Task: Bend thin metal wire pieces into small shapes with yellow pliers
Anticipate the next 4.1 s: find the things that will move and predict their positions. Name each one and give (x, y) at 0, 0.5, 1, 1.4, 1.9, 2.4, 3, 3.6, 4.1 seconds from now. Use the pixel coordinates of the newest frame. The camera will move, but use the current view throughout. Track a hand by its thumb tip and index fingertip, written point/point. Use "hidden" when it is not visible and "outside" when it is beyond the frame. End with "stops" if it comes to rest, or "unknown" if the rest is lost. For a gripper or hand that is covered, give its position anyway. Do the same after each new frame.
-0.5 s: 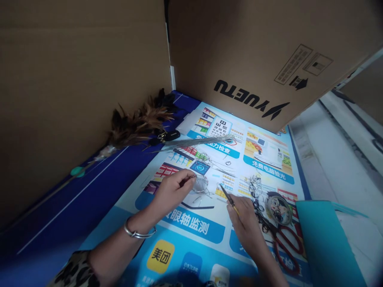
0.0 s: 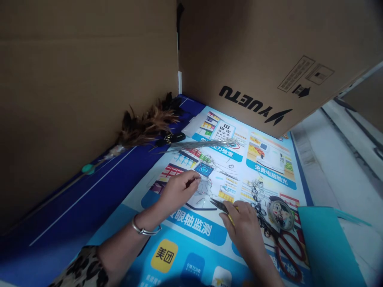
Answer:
yellow-handled pliers: (224, 208) (224, 208) (227, 209) (229, 212) (229, 207) (228, 206) (230, 206) (232, 218) (237, 214)
thin metal wire piece: (202, 177) (202, 177) (202, 177) (202, 179) (208, 187) (212, 194) (210, 190) (207, 183) (210, 186)
left hand: (198, 181)/(201, 181) (198, 181)/(201, 181) (197, 181)/(201, 181) (199, 183)/(201, 183) (202, 189)/(206, 190) (208, 195)/(209, 200) (206, 191)/(207, 195) (203, 186)/(205, 188) (205, 190)/(207, 193)
right hand: (224, 215)/(225, 203) (224, 216)/(226, 205) (226, 215)/(228, 204) (229, 218)/(224, 208) (232, 214)/(225, 207) (232, 214)/(225, 208) (232, 214)/(225, 207) (235, 222)/(237, 231) (240, 218)/(243, 219)

